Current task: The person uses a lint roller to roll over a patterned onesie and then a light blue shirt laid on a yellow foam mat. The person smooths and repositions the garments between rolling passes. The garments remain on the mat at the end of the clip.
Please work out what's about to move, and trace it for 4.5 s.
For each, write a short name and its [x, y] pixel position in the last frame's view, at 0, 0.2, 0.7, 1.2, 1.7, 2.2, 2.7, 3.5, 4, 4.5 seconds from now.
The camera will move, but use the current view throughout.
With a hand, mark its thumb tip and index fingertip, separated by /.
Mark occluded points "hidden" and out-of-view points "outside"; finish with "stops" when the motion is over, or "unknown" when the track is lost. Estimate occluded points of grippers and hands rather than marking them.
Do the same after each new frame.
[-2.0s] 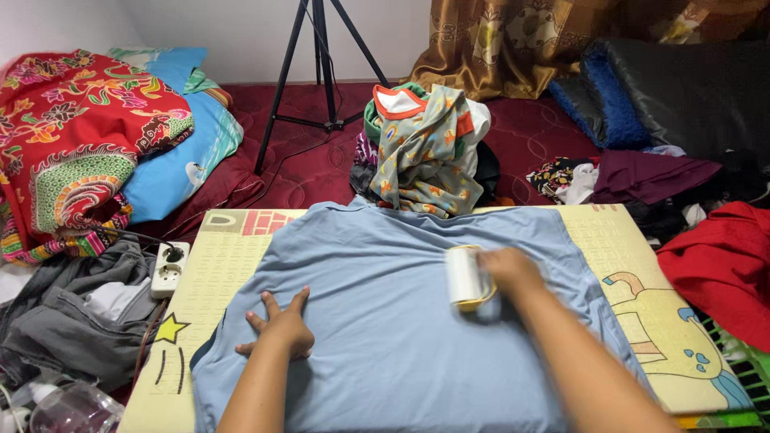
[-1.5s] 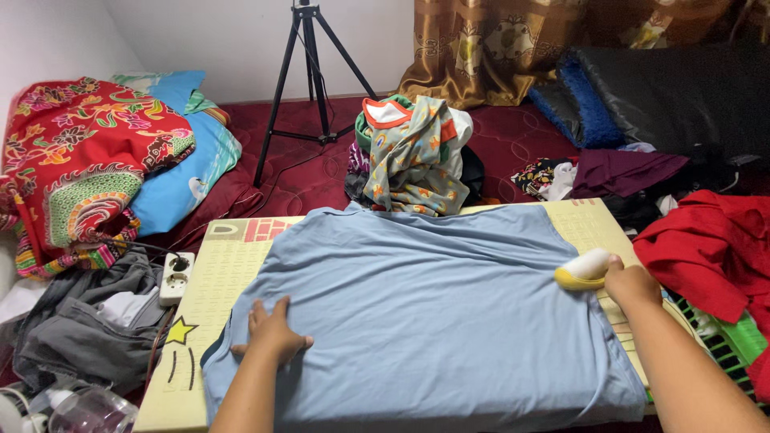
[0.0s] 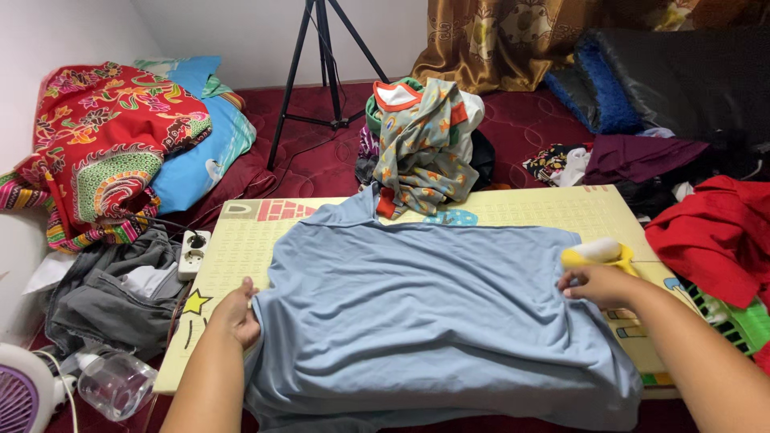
yellow and white lint roller: [597, 255] [597, 255] [590, 248] [261, 347] [463, 254] [278, 287] [331, 230] [580, 253] [546, 284] [491, 269]
left hand: [250, 278]/[265, 280] [242, 283]/[241, 278] [265, 313]/[248, 291] [260, 323]/[253, 295] [259, 321]/[254, 288] [251, 325]/[253, 286] [251, 322]/[249, 286] [261, 318]/[252, 281] [350, 301]/[333, 272] [342, 285]/[336, 282]
right hand: [560, 293]/[556, 284] [561, 265]/[565, 258] [604, 241]/[640, 231] [269, 315]/[270, 306] [468, 228]/[482, 239] [287, 261]/[304, 269] [349, 205]/[360, 222] [603, 233]/[618, 243] [556, 257]/[565, 270] [504, 245]/[517, 263]

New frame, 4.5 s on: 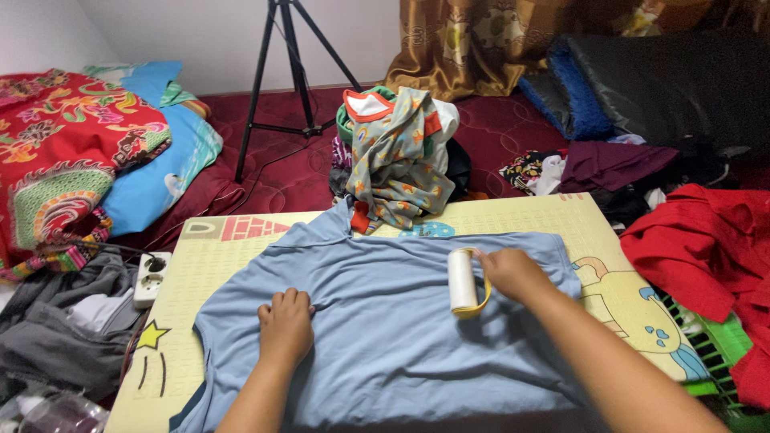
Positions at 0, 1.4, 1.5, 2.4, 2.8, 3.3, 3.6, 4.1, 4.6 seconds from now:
yellow and white lint roller: [467, 283] [376, 223] [414, 208] [415, 273] [331, 283] [457, 231] [331, 256] [477, 222] [348, 316]
light blue shirt: [391, 327] [420, 342] [432, 333] [448, 327] stops
left hand: [312, 307]/[307, 303] [302, 268]/[297, 263] [299, 259]/[292, 251] [344, 380]/[304, 298] [340, 379]/[297, 295] [338, 381]/[312, 295] stops
right hand: [480, 255]/[493, 272] [409, 251]/[407, 235] [434, 230]/[433, 221] [438, 263]/[456, 268] [370, 269]/[389, 266] [481, 223]/[499, 224] [364, 244]/[380, 249] [489, 209]/[511, 210] [375, 294]/[389, 298]

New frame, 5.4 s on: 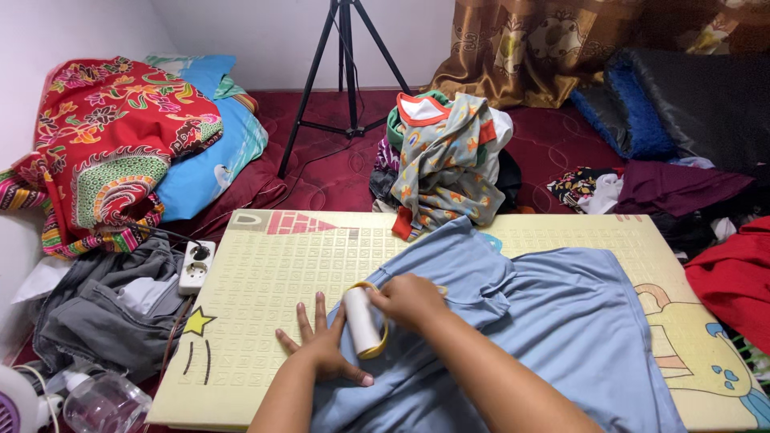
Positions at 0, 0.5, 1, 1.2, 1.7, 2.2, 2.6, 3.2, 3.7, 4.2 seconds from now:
yellow and white lint roller: [365, 321] [633, 310] [595, 326] [495, 407] [627, 339] outside stops
left hand: [369, 391]/[345, 298] [371, 390]/[345, 298] [398, 397]/[365, 320] [418, 402]/[379, 314] [424, 410]/[386, 320] [431, 348]/[370, 267] [363, 373]/[300, 287] [359, 408]/[292, 318] [364, 367]/[311, 284] [360, 359]/[310, 277]
right hand: [373, 296]/[391, 305] [645, 293]/[660, 313] [596, 295]/[589, 304] [484, 359]/[499, 362] [629, 310]/[642, 333] [584, 305]/[601, 243] [568, 326]/[604, 255] [554, 328]/[599, 259] [529, 307]/[563, 238] [523, 308]/[551, 242]

